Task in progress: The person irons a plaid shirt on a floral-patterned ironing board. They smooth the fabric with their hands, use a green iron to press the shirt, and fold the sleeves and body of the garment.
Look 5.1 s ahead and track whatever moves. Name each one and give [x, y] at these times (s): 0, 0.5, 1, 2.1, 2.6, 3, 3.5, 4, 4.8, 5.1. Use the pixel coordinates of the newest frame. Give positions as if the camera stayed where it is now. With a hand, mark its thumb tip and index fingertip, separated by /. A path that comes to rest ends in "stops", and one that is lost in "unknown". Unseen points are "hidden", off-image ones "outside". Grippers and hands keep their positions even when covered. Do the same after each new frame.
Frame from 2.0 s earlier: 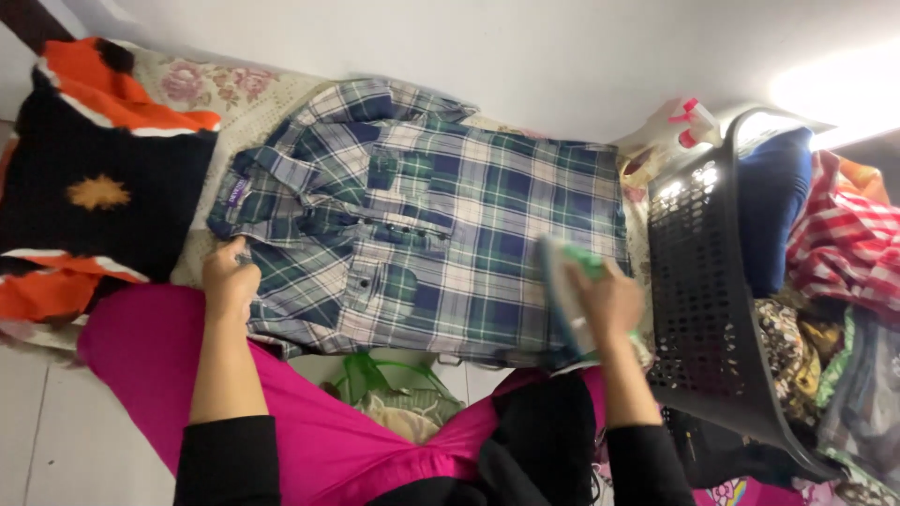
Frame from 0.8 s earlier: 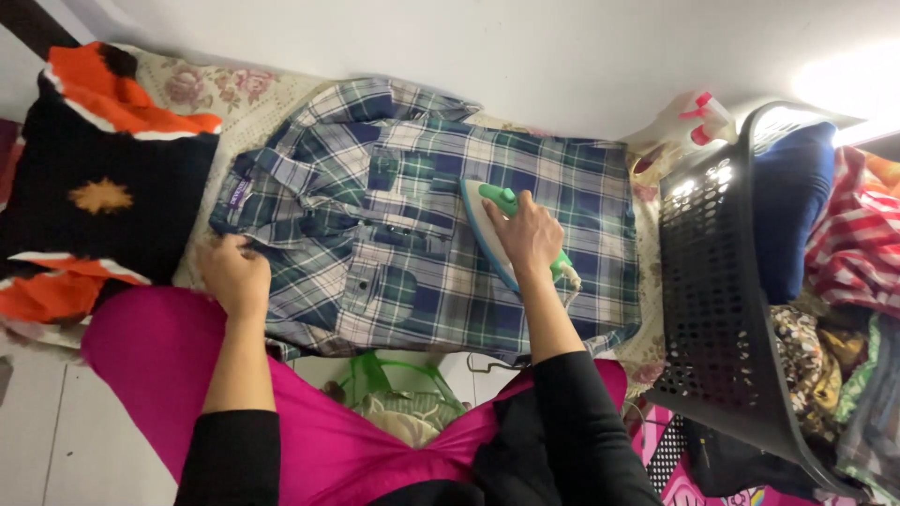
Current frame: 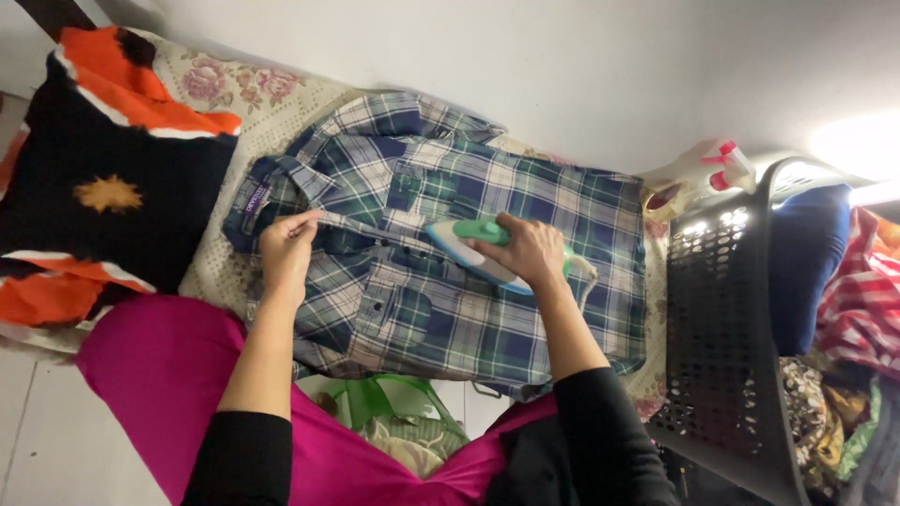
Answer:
blue and green plaid shirt: [429, 260] [424, 271] [426, 259] [437, 249] [441, 254] [444, 252] [455, 257] [466, 254] [458, 252] [462, 262]
green and white iron: [489, 250] [387, 215] [476, 242] [437, 304] [617, 329] [634, 331] [610, 304] [533, 232] [631, 311] [614, 340]
left hand: [316, 225]/[322, 210] [311, 229]/[314, 213] [313, 236]/[314, 218] [296, 228]/[297, 218] [297, 231]/[297, 221] [299, 238]/[299, 228] [306, 240]/[307, 228] [311, 240]/[311, 230] [308, 242]/[306, 230] [291, 262]/[271, 241]
right hand: [472, 244]/[501, 232] [381, 223]/[411, 205] [464, 226]/[493, 211] [411, 295]/[446, 287] [597, 301]/[631, 301] [598, 312]/[633, 317] [557, 292]/[586, 283] [478, 228]/[507, 217] [560, 294]/[589, 289] [537, 298]/[563, 295]

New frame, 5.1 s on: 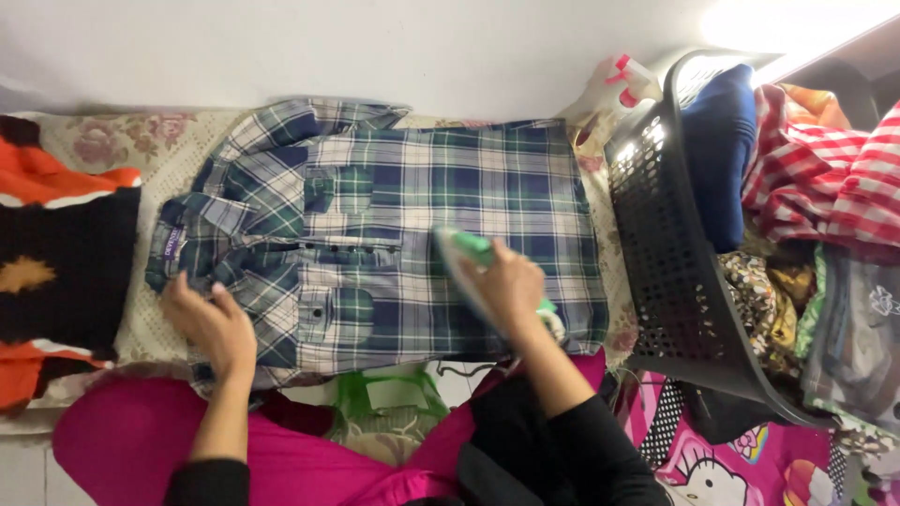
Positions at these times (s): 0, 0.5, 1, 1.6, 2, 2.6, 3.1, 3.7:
blue and green plaid shirt: [380, 246] [374, 247] [316, 270] [307, 271] [353, 335] [355, 335] [347, 336] [349, 346]
green and white iron: [485, 278] [609, 289] stops
left hand: [211, 290]/[181, 275] [206, 342]/[213, 360] [44, 389]/[33, 383] [60, 379]/[45, 376] [98, 471]/[94, 481] [174, 290]/[151, 274] [165, 283]/[159, 270] [130, 258]/[133, 244]
right hand: [462, 262]/[490, 251] [602, 254]/[633, 260] [601, 253]/[630, 268] [532, 299]/[534, 304] [604, 384]/[608, 375] [565, 330]/[578, 328] [569, 322]/[578, 326] [617, 295]/[632, 279]

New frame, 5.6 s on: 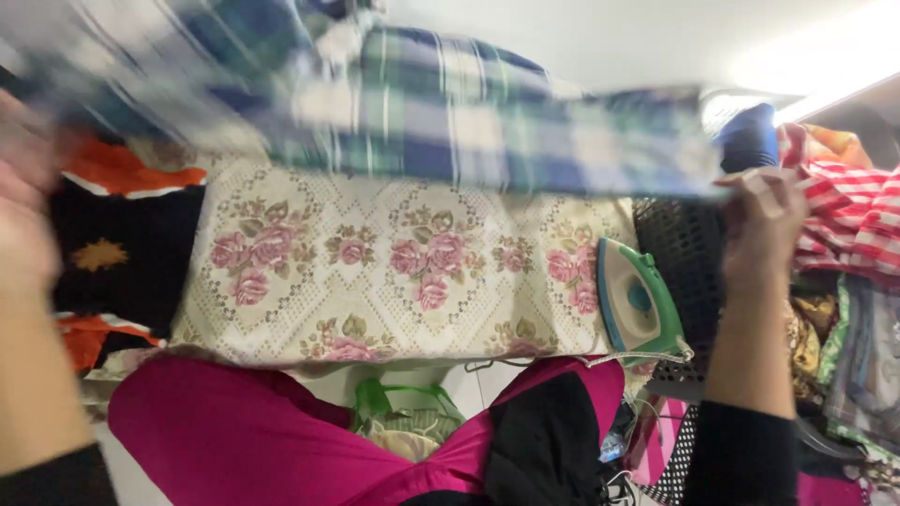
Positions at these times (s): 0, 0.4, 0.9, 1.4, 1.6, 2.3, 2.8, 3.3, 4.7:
blue and green plaid shirt: [366, 105] [388, 221] [387, 244] [387, 244] [387, 244] [387, 244] [387, 244] [387, 244] [380, 240]
green and white iron: [637, 298] [637, 298] [637, 298] [637, 298] [637, 298] [630, 288] [430, 307] [372, 305] [574, 259]
left hand: [39, 149]/[54, 139] [203, 287]/[189, 284] [262, 307]/[265, 289] [390, 299]/[384, 268] [390, 300]/[384, 268] [387, 302]/[383, 269] [303, 313]/[293, 295] [238, 333]/[227, 325] [339, 170]/[333, 168]
right hand: [738, 177]/[751, 173] [612, 286]/[600, 276] [527, 303]/[521, 291] [530, 281]/[540, 256] [532, 290]/[545, 266] [644, 266]/[665, 278] [421, 308]/[447, 289] [360, 303]/[384, 282] [556, 232]/[584, 240]

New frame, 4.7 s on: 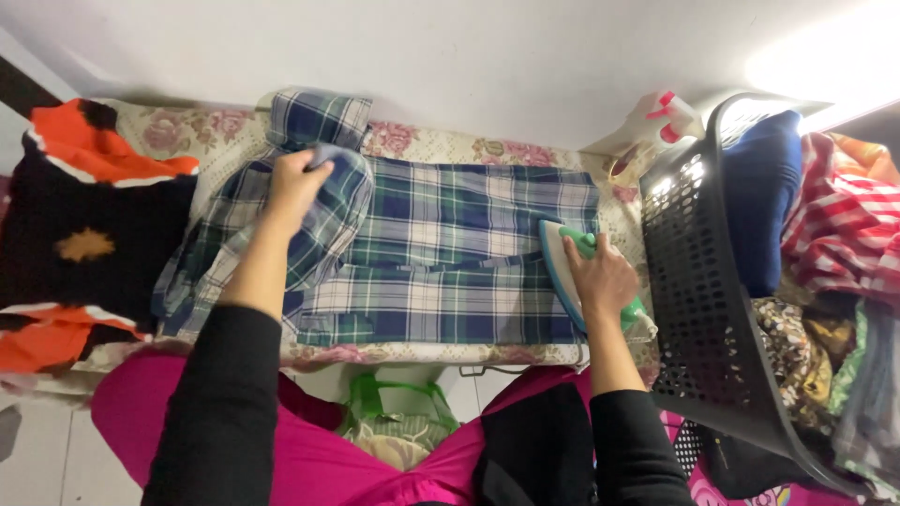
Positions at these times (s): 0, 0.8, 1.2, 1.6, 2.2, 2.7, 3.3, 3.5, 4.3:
green and white iron: [584, 275] [591, 304] [591, 304] [591, 304] [591, 304] [484, 313] [302, 312] [321, 308] [539, 315]
left hand: [339, 166]/[333, 163] [256, 315]/[241, 291] [254, 317]/[231, 293] [260, 318]/[238, 295] [256, 320]/[233, 296] [236, 322]/[226, 304] [232, 325]/[214, 303] [234, 325]/[216, 304] [241, 326]/[218, 304]
right hand: [565, 240]/[595, 250] [423, 303]/[448, 288] [449, 310]/[453, 273] [436, 325]/[455, 274] [518, 266]/[557, 240] [472, 308]/[492, 285] [292, 312]/[317, 286] [303, 296]/[328, 275] [526, 296]/[559, 289]

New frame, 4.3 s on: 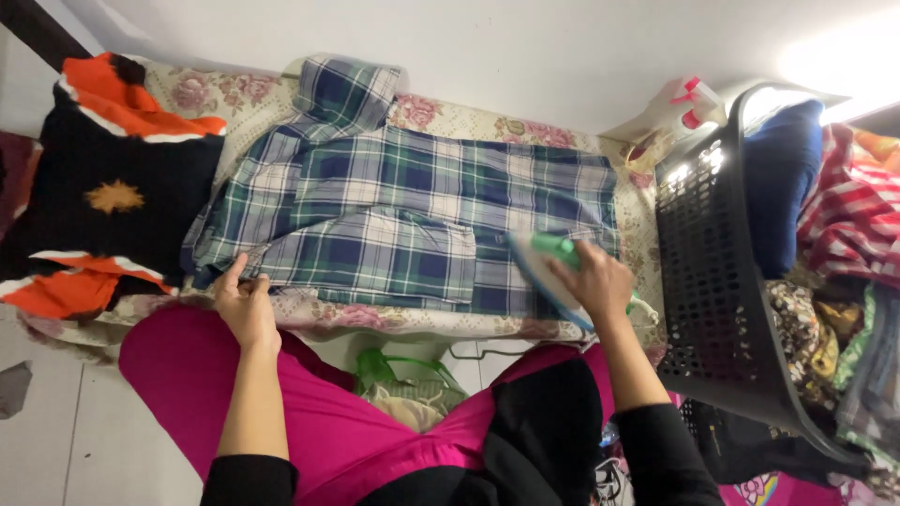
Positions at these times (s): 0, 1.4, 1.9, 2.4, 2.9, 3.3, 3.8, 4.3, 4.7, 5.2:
blue and green plaid shirt: [401, 214] [401, 214] [401, 214] [401, 214] [401, 218] [412, 218] [402, 239] [407, 245] [405, 239] [399, 241]
green and white iron: [557, 278] [591, 271] [573, 268] [658, 276] stops
left hand: [265, 277]/[243, 255] [268, 277]/[246, 254] [265, 278]/[247, 255] [253, 174]/[239, 155] [311, 118]/[282, 122] [260, 124]/[257, 110] [250, 199]/[258, 186] [250, 161]/[239, 158] [240, 147]/[232, 165] [181, 194]/[201, 180]
right hand: [543, 263]/[575, 258] [575, 251]/[606, 250] [557, 244]/[585, 244] [611, 226]/[631, 214] [596, 170]/[607, 174] [639, 219]/[649, 204] [604, 271]/[603, 272] [583, 282]/[579, 275] stops

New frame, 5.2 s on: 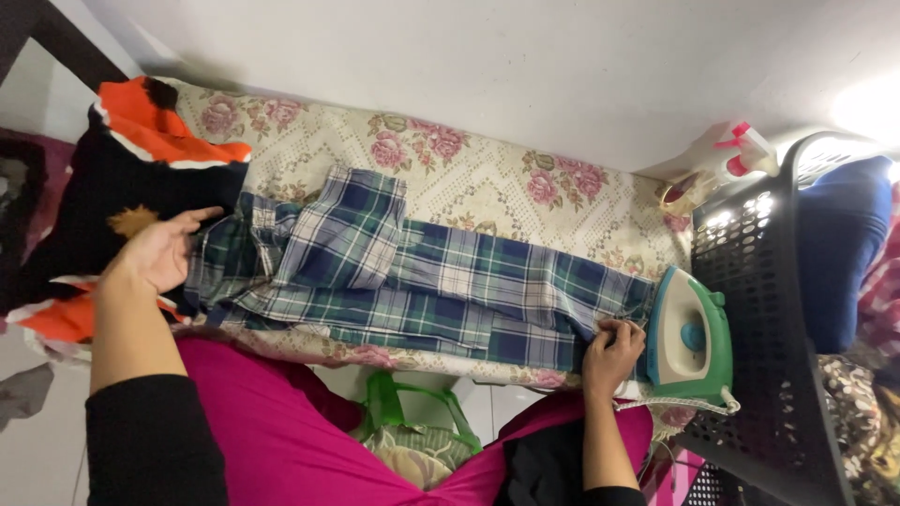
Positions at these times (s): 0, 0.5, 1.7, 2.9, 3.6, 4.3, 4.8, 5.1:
blue and green plaid shirt: [416, 281] [418, 281] [420, 280] [412, 284] [412, 284] [412, 284] [400, 286] [399, 287]
green and white iron: [690, 337] [690, 337] [690, 337] [683, 333] [453, 278] [608, 317] [634, 315] [636, 335]
left hand: [201, 225]/[222, 209] [224, 231]/[229, 222] [278, 251]/[247, 229] [300, 287]/[292, 272] [298, 284]/[281, 269] [309, 235]/[293, 228] [347, 250]/[343, 237] [338, 359]/[350, 349]
right hand: [611, 334]/[602, 328] [610, 334]/[601, 329] [625, 329]/[624, 322] [689, 307]/[727, 312] [433, 266]/[460, 247] [601, 299]/[633, 294] [620, 289]/[657, 277] [425, 376]/[419, 309]

